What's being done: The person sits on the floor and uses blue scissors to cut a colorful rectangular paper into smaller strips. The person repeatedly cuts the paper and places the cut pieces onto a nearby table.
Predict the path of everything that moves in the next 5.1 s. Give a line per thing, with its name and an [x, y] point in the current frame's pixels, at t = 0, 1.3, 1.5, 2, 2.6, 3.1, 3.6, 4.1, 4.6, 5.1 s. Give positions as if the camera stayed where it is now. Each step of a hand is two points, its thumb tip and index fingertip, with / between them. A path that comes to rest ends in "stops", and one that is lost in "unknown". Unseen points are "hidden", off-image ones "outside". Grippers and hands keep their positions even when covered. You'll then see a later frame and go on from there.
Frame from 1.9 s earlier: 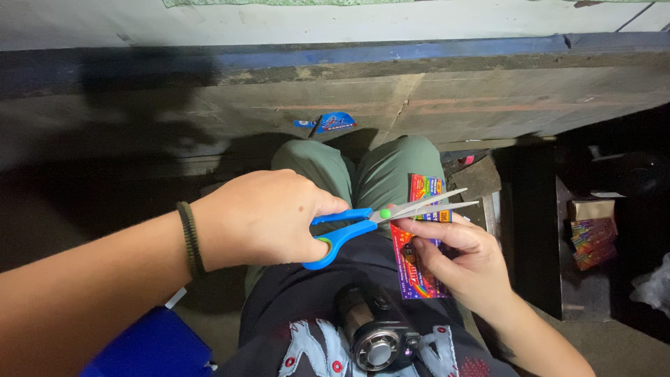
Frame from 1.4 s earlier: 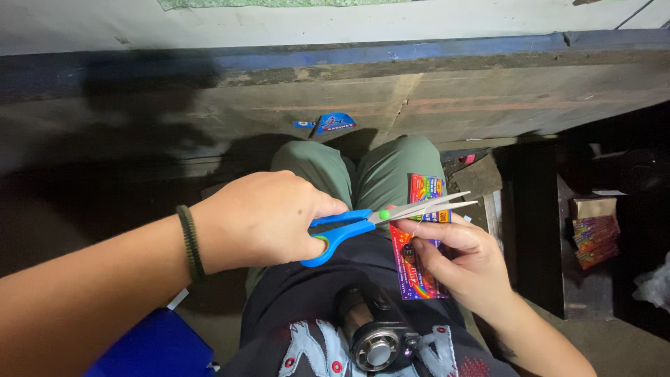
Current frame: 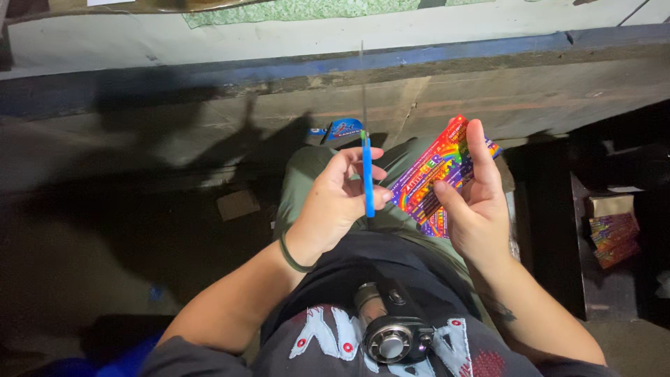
blue-handled scissors: [365, 138] [372, 117] [372, 118] [378, 161] [383, 178] [384, 181] [385, 183] [386, 184] [387, 185] [391, 187]
colorful paper ticket: [440, 173] [451, 166] [449, 168] [479, 172] [473, 175] [475, 180] stops
left hand: [386, 198]/[376, 153] [384, 174]/[373, 126] [384, 175]/[372, 125] [345, 214]/[347, 184] [336, 222]/[349, 202] [338, 226]/[349, 201] [335, 226]/[355, 201] [338, 224]/[352, 210] [339, 223]/[354, 209] [333, 220]/[355, 199]
right hand: [437, 187]/[474, 124] [427, 179]/[421, 169] [434, 184]/[422, 171] [445, 176]/[437, 167] [438, 177]/[426, 170] [439, 184]/[429, 174] [439, 186]/[427, 176] [440, 188]/[428, 178] stops

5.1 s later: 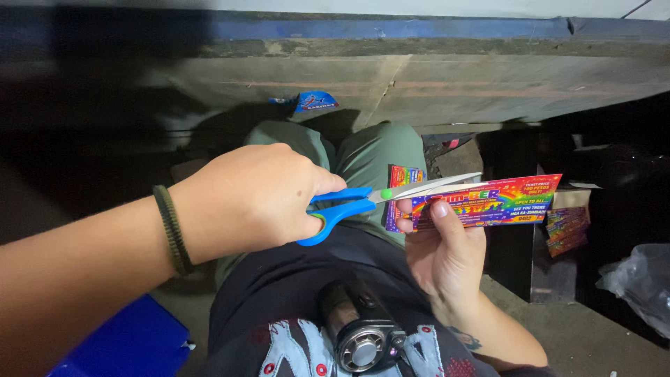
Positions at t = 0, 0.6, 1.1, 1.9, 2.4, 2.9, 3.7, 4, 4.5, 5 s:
blue-handled scissors: [384, 195] [382, 197] [393, 200] [394, 201] [394, 201] [396, 202] [415, 127] [390, 117] [354, 199] [351, 215]
colorful paper ticket: [481, 202] [479, 203] [469, 211] [469, 212] [468, 212] [469, 211] [446, 190] [406, 192] [389, 202] [374, 230]
left hand: [312, 229]/[339, 201] [311, 230]/[338, 203] [334, 240]/[354, 212] [331, 237]/[355, 205] [329, 236]/[354, 202] [326, 233]/[358, 200] [396, 192]/[393, 153] [361, 183]/[368, 149] [302, 246]/[303, 212] [294, 252]/[300, 224]
right hand: [440, 203]/[428, 190] [438, 204]/[426, 191] [421, 209]/[414, 192] [423, 210]/[415, 194] [423, 210]/[414, 194] [424, 211]/[412, 194] [413, 189]/[411, 173] [449, 213]/[467, 189] [410, 211]/[402, 196] [397, 236]/[388, 218]

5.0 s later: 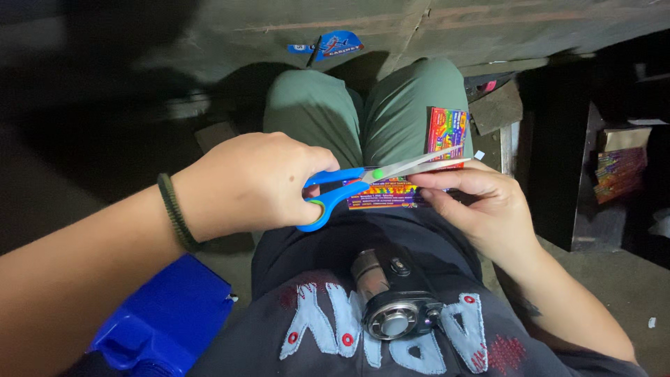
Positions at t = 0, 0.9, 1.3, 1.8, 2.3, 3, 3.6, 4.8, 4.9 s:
blue-handled scissors: [376, 174] [374, 179] [377, 180] [327, 57] [318, 50] [327, 124] [316, 142] [282, 128] [281, 128]
colorful paper ticket: [402, 192] [400, 196] [403, 196] [413, 176] [404, 117] outside hidden hidden hidden
colorful paper ticket: [447, 133] [447, 133] [447, 133] [447, 133] [447, 133] [447, 133] [447, 133] [441, 171] [441, 170]
left hand: [319, 213]/[324, 187] [321, 216]/[330, 187] [320, 213]/[335, 187] [323, 147]/[328, 101] [339, 117]/[318, 69] [340, 150]/[320, 121] [339, 152]/[322, 131] [315, 155]/[291, 125] [314, 155]/[290, 125]
right hand: [428, 197]/[417, 178] [427, 201]/[416, 182] [428, 203]/[418, 182] [438, 184]/[435, 159] [440, 123]/[449, 107] outside [441, 8]/outside [454, 175]/[467, 177] [455, 175]/[464, 177]

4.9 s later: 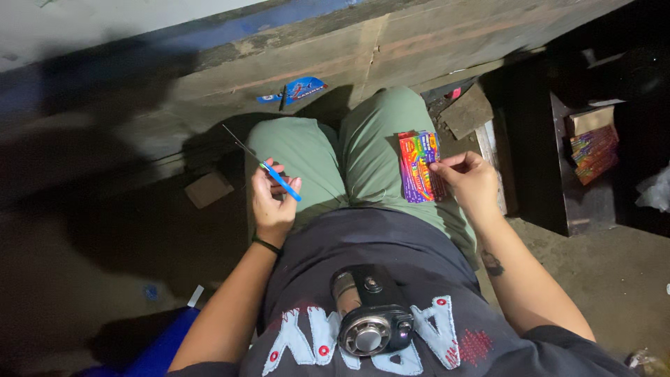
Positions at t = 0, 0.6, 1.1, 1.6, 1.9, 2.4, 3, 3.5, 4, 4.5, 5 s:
blue-handled scissors: [263, 165] [364, 140] [383, 137] [345, 174] [346, 177] [341, 180] [342, 183] [345, 185] [346, 186] [346, 188] [343, 170]
colorful paper ticket: [422, 165] [409, 155] [420, 169] [425, 195] [427, 199] [428, 203] stops
left hand: [299, 182]/[271, 160] [378, 184]/[358, 145] [379, 200]/[364, 149] [299, 227]/[320, 189] [294, 232]/[311, 195] [300, 238]/[321, 206] [298, 237]/[319, 210] [295, 234]/[306, 220] [298, 230]/[305, 219] [293, 230]/[308, 217] [304, 224]/[315, 205]
right hand: [434, 167]/[444, 167] [427, 154]/[423, 156] [416, 160]/[402, 144] [416, 186]/[397, 170] [419, 191]/[399, 174] [418, 195]/[399, 178] [416, 200]/[398, 182] [418, 200]/[398, 182] [415, 202]/[396, 185] [416, 203]/[395, 186] [415, 200]/[393, 181]

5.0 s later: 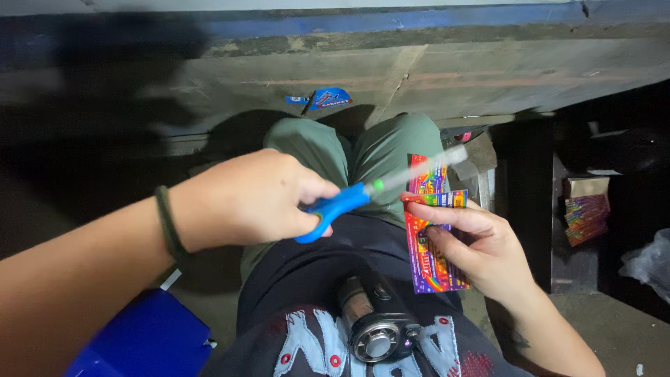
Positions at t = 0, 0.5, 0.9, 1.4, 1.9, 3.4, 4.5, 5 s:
blue-handled scissors: [376, 186] [366, 129] [405, 148] [389, 113] [395, 141] [357, 226] [363, 231] [364, 234]
colorful paper ticket: [435, 243] [436, 195] [447, 181] [467, 172] [462, 174] [388, 233] [382, 242] [383, 244]
left hand: [323, 232]/[335, 213] [354, 196]/[358, 149] [398, 205]/[390, 156] [387, 189]/[382, 136] [397, 209]/[386, 165] [305, 263]/[321, 230] [309, 276]/[333, 230] [307, 277]/[340, 236]
right hand: [431, 235]/[414, 210] [438, 193]/[477, 132] [447, 178]/[530, 119] [446, 181]/[447, 166] [441, 181]/[441, 165] [418, 240]/[406, 224] [411, 246]/[399, 233] [412, 248]/[398, 233]

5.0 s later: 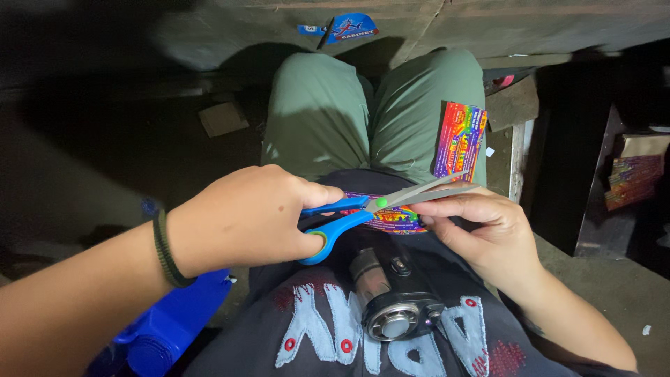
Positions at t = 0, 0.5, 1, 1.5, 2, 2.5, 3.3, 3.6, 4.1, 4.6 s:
blue-handled scissors: [380, 203] [379, 204] [380, 203] [381, 198] [302, 94] [312, 103] [278, 98] [244, 143] [247, 160] [123, 184]
colorful paper ticket: [401, 217] [401, 218] [401, 217] [402, 213] [401, 181] [404, 151] [374, 120] outside outside hidden
left hand: [319, 246]/[354, 205] [321, 246]/[352, 206] [320, 241]/[352, 206] [316, 234]/[345, 208] [337, 182]/[331, 127] [354, 168]/[340, 122] [324, 151]/[300, 112] [288, 165]/[265, 146] [287, 178]/[263, 160] [174, 164]/[157, 159]
right hand: [432, 222]/[418, 205] [430, 224]/[418, 207] [430, 222]/[419, 205] [431, 218]/[419, 200] [433, 183]/[477, 125] [433, 184]/[494, 120] [440, 114]/[444, 110] outside outside [519, 124]/[571, 91]

